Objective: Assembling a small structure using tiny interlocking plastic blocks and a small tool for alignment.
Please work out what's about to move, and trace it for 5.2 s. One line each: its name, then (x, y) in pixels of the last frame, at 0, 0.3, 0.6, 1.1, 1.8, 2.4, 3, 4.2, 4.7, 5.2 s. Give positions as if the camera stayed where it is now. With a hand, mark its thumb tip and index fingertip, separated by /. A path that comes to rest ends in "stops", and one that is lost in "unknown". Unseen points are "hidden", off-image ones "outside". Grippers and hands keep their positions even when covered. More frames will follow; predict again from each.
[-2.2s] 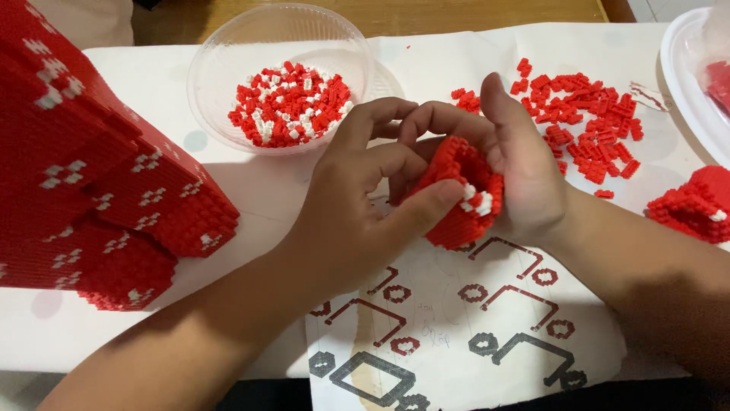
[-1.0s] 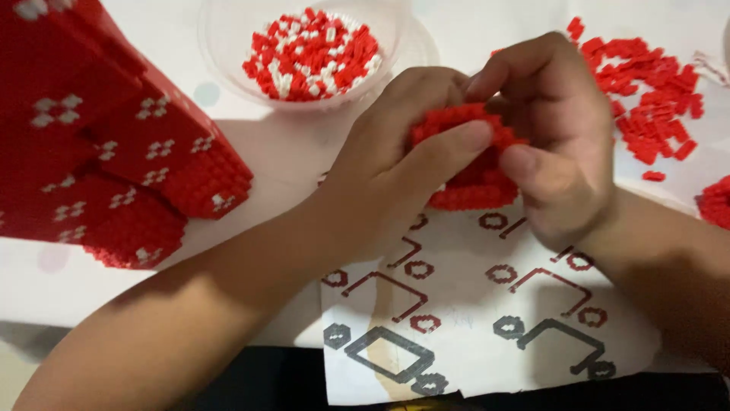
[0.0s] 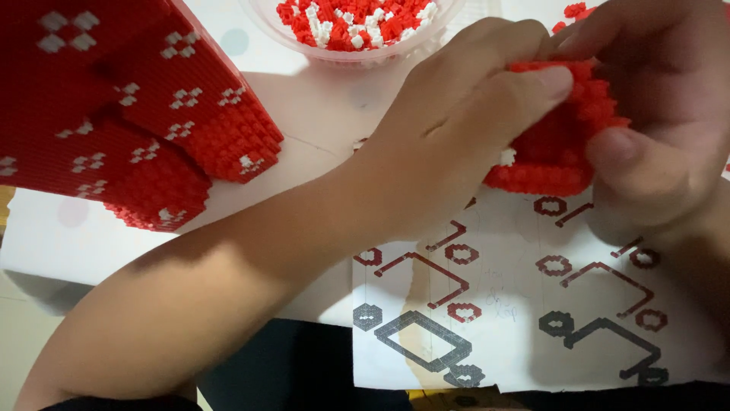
small hollow red block structure: (554, 131) (549, 136) (568, 155) (562, 166) (557, 160) (554, 160) (561, 155) (487, 72) (483, 86) (488, 94)
left hand: (552, 75)/(515, 116) (562, 85)/(517, 122) (552, 146)/(581, 115) (589, 117)/(603, 103) (605, 135)/(578, 126) (609, 142)/(598, 114) (594, 157)/(598, 110) outside/(506, 21) outside/(515, 50) outside/(505, 45)
right hand: (596, 141)/(578, 41) (587, 153)/(585, 43) (625, 192)/(624, 63) (612, 206)/(614, 69) (609, 201)/(615, 68) (599, 208)/(618, 67) (611, 198)/(616, 69) (655, 27)/(638, 40) (639, 24)/(599, 30) outside/(710, 73)

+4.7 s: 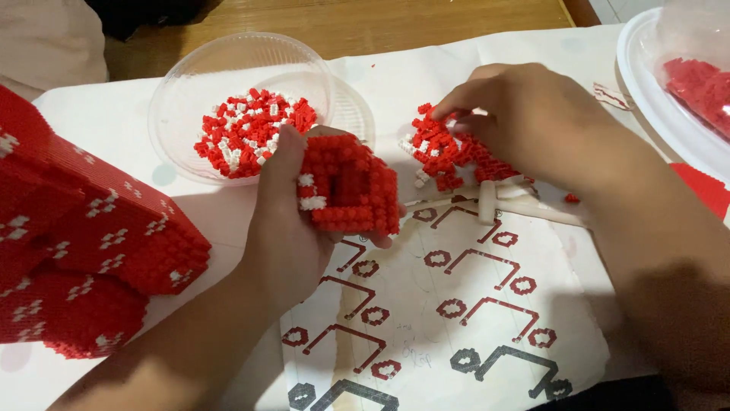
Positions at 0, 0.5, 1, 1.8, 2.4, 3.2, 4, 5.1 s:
small hollow red block structure: (348, 186) (353, 190) (356, 193) (358, 193) (358, 192) (369, 193) (360, 186) (363, 186)
left hand: (292, 129)/(365, 157) (298, 133)/(358, 155) (305, 136)/(358, 155) (303, 131)/(365, 157) (276, 129)/(365, 164) (304, 134)/(366, 158) (344, 155)/(356, 158) (349, 170)/(355, 161)
right hand: (460, 118)/(440, 122) (549, 131)/(530, 135) (588, 153)/(575, 143) (610, 147)/(599, 138) (607, 169)/(601, 156) (414, 151)/(412, 134) (407, 205)/(388, 185) (401, 189)/(411, 186)

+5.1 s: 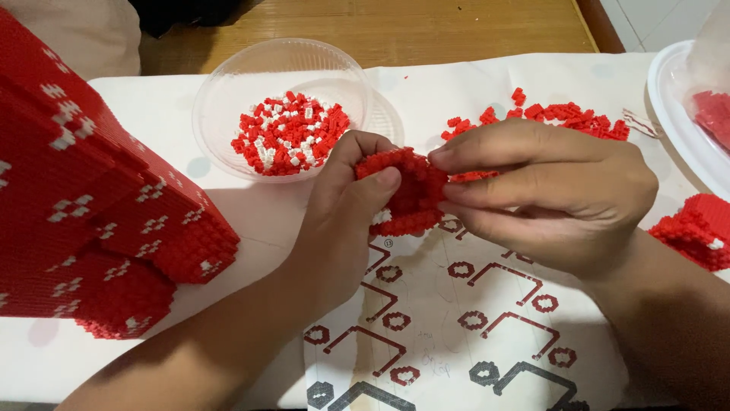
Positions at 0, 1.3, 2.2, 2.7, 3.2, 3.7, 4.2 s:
small hollow red block structure: (403, 192) (410, 189) (414, 184) (417, 186) (421, 188) stops
tiny red block: (439, 177) (437, 172) (452, 164) (456, 169) (459, 169) hidden hidden
left hand: (389, 175)/(394, 167) (394, 168)/(393, 169) (394, 168)/(395, 168) (397, 173)/(395, 170) (401, 177)/(398, 172) (402, 185)/(397, 177) (400, 174)/(400, 175)
right hand: (443, 197)/(454, 195) (439, 200)/(448, 185) (451, 177)/(454, 155) (458, 189)/(450, 174) (463, 191)/(460, 176) (449, 181)/(454, 180) (455, 171)/(460, 178)

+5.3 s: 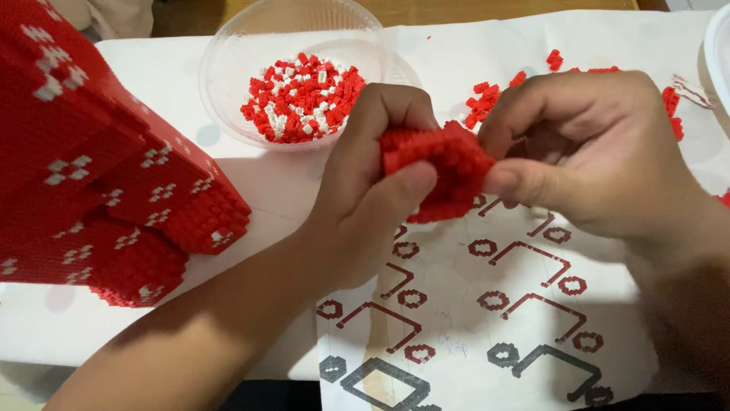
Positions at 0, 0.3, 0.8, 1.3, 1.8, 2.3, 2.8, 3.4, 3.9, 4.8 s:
small hollow red block structure: (440, 171) (442, 200) (432, 229) (430, 237) (437, 193) (458, 242) (458, 251) (457, 199) (437, 216) (454, 184)
left hand: (427, 165)/(430, 140) (431, 257)/(436, 173) (476, 235)/(428, 211) (436, 219)/(418, 238) (477, 250)/(429, 166) (482, 321)/(453, 225) (457, 260)/(461, 212) (473, 239)/(445, 172) (423, 136)/(484, 206) (478, 196)/(487, 124)
right hand: (490, 184)/(494, 158) (500, 249)/(500, 200) (509, 259)/(502, 220) (511, 264)/(496, 227) (519, 224)/(519, 125) (523, 290)/(492, 158) (523, 299)/(482, 174) (516, 242)/(469, 125) (529, 257)/(503, 161) (475, 211)/(505, 139)

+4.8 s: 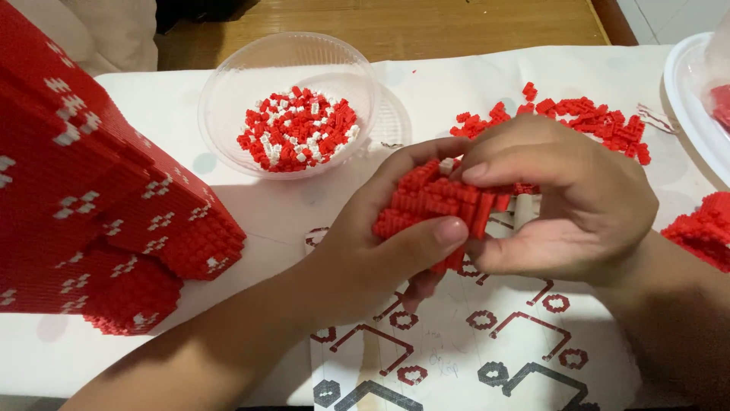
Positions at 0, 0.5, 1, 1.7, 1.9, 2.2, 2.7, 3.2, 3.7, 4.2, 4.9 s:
small hollow red block structure: (437, 211) (436, 219) (439, 222) (458, 202) (460, 205) (458, 205) (458, 204) (468, 190) (469, 201) (467, 211) (467, 205)
left hand: (457, 224)/(466, 156) (456, 230)/(468, 164) (457, 235)/(469, 167) (467, 237)/(454, 159) (439, 203)/(445, 167) (422, 181)/(435, 160) (420, 185)/(436, 167) (471, 239)/(459, 137) (467, 249)/(460, 154) (468, 256)/(462, 164) (464, 241)/(459, 155)
right hand: (458, 235)/(481, 171) (466, 256)/(467, 187) (461, 260)/(474, 187) (460, 192)/(476, 156) (447, 198)/(472, 164) (455, 204)/(467, 154) (459, 213)/(466, 162) (472, 198)/(488, 132) (461, 206)/(489, 152) (457, 224)/(485, 164) (477, 221)/(489, 154)

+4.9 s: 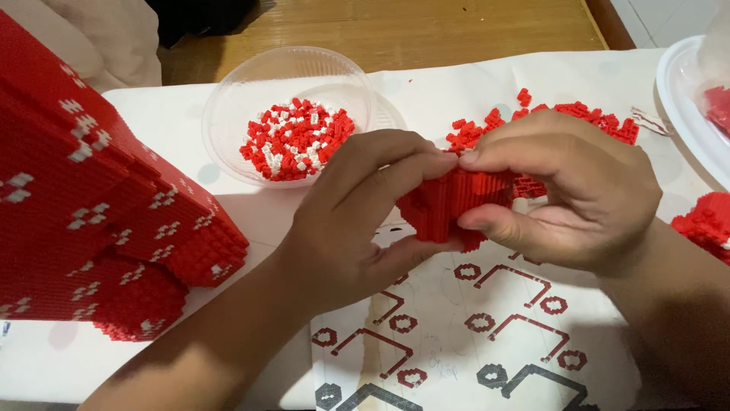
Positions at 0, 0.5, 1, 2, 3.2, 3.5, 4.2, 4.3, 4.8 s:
small hollow red block structure: (455, 205) (458, 214) (453, 207) (433, 218) (442, 259) (442, 265) (440, 274) (438, 255) (456, 243)
left hand: (451, 240)/(444, 158) (460, 254)/(442, 170) (468, 245)/(437, 167) (454, 269)/(436, 156) (467, 336)/(457, 184) (464, 338)/(460, 183) (468, 342)/(458, 200) (474, 326)/(452, 185) (431, 335)/(447, 159)
right hand: (466, 221)/(475, 157) (468, 232)/(475, 165) (465, 224)/(472, 161) (475, 293)/(491, 173) (480, 313)/(484, 200) (473, 317)/(474, 213) (478, 305)/(480, 231) (471, 277)/(464, 194) (508, 274)/(474, 183)

